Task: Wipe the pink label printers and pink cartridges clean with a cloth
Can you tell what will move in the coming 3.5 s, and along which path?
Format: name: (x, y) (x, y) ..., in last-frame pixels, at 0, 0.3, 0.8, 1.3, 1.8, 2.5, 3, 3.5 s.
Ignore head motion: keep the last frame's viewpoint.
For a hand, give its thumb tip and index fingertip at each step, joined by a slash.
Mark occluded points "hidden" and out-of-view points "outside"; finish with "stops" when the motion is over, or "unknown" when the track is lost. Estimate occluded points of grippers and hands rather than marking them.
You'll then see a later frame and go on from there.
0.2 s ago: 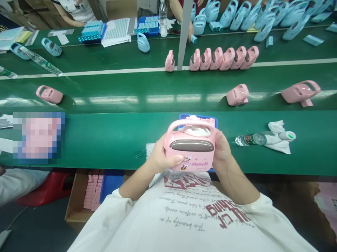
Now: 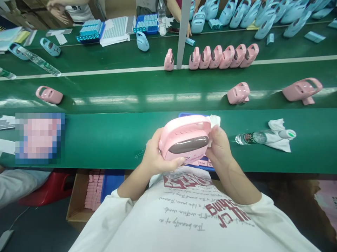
pink label printer: (185, 141) (188, 138) (179, 121) (165, 133) (161, 135) stops
white wiping cloth: (214, 125) (216, 132) (180, 132) (207, 126) (206, 129) (198, 162) (228, 135) (274, 127)
pink cartridge: hidden hidden hidden hidden hidden (189, 147) (168, 144) (168, 144)
left hand: (183, 160)/(176, 128) (187, 161)/(174, 127) (168, 123)/(179, 122) (168, 136)/(163, 131) (163, 145)/(155, 134) (187, 141)/(185, 128) (169, 126)/(178, 127) (166, 124)/(180, 124)
right hand: (215, 125)/(199, 123) (221, 136)/(203, 120) (175, 148)/(173, 139) (208, 122)/(210, 122) (203, 130)/(204, 128) (198, 158)/(185, 155) (230, 136)/(233, 127) (280, 128)/(283, 120)

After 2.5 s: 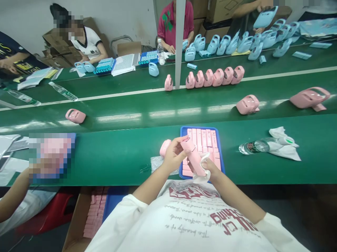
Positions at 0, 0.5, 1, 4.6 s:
white wiping cloth: (203, 172) (230, 144) (276, 135) (179, 138)
pink cartridge: (193, 157) (173, 154) (173, 155) hidden
left hand: (190, 150)/(187, 139) (173, 138)/(181, 139) (170, 136)/(183, 136) unknown
right hand: (202, 167)/(190, 166) (232, 145)/(233, 136) (282, 135)/(282, 127) (178, 152)/(177, 138)

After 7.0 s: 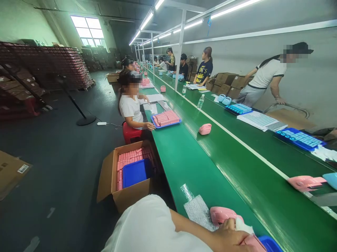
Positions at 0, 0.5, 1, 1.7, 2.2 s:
pink cartridge: (255, 244) outside outside outside outside
left hand: outside/(248, 251) outside outside outside (227, 215)/(223, 200)

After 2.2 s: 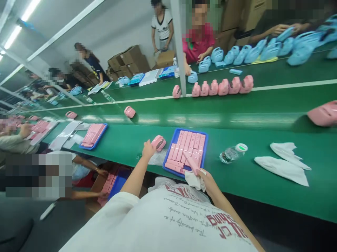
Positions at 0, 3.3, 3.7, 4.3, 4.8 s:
pink label printer: (158, 143) (180, 110) stops
pink label printer: (130, 112) (158, 147) (158, 146) (157, 145) (153, 144)
white wiping cloth: (194, 180) (245, 149) (249, 146) (256, 161) (262, 175)
pink cartridge: (192, 163) (184, 111) stops
clear plastic bottle: (233, 153) (233, 153) (233, 153) (247, 163) (268, 178)
left hand: (157, 146)/(153, 142) (152, 141)/(157, 139) (151, 144)/(150, 139) (163, 147)/(151, 147) (156, 145)/(150, 146)
right hand: (195, 169)/(194, 172) (245, 153)/(249, 146) (247, 147)/(255, 145) unknown

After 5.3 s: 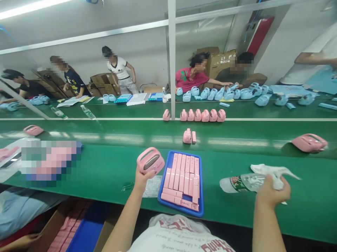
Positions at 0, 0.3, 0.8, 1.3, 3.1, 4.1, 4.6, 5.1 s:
pink label printer: (151, 162) (165, 159) (171, 165) (170, 163) (191, 178) (183, 192) (173, 171) (181, 170)
white wiping cloth: (277, 176) (241, 166) (254, 158) (192, 147) (213, 160) (168, 165) (183, 158) (185, 150)
clear plastic bottle: (243, 183) (237, 174) stops
left hand: (155, 170)/(148, 158) (170, 175)/(158, 153) (178, 183)/(157, 156) (176, 183)/(160, 158) (185, 192)/(189, 168) (188, 204)/(182, 177) (174, 179)/(171, 165) (165, 169)/(179, 169)
right hand: (263, 174)/(275, 175) (239, 171)/(243, 164) (256, 158)/(253, 154) (195, 165)/(190, 154) (218, 187)/(204, 162) (182, 179)/(174, 175) (185, 183)/(179, 171) (204, 179)/(191, 157)

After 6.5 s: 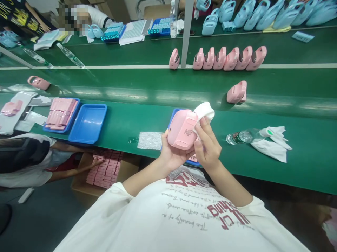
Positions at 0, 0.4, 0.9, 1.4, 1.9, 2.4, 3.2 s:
pink label printer: (183, 130) (184, 131) (183, 127) (194, 159) (219, 127) (224, 126) (216, 125)
white wiping cloth: (204, 113) (204, 112) (197, 135) (212, 141) (220, 144) (221, 139) (193, 137)
pink cartridge: hidden hidden hidden (171, 136) (171, 134) (168, 132) (130, 120)
left hand: (168, 129)/(189, 130) (169, 129)/(190, 133) (168, 131)/(188, 131) (192, 168)/(189, 154) (177, 135)/(176, 129) (171, 134)/(170, 125) (144, 122)/(158, 120)
right hand: (196, 142)/(198, 126) (199, 139)/(197, 124) (184, 158)/(176, 150) (200, 145)/(198, 146) (220, 131)/(225, 136) (221, 135)/(229, 129) (195, 135)/(197, 132)

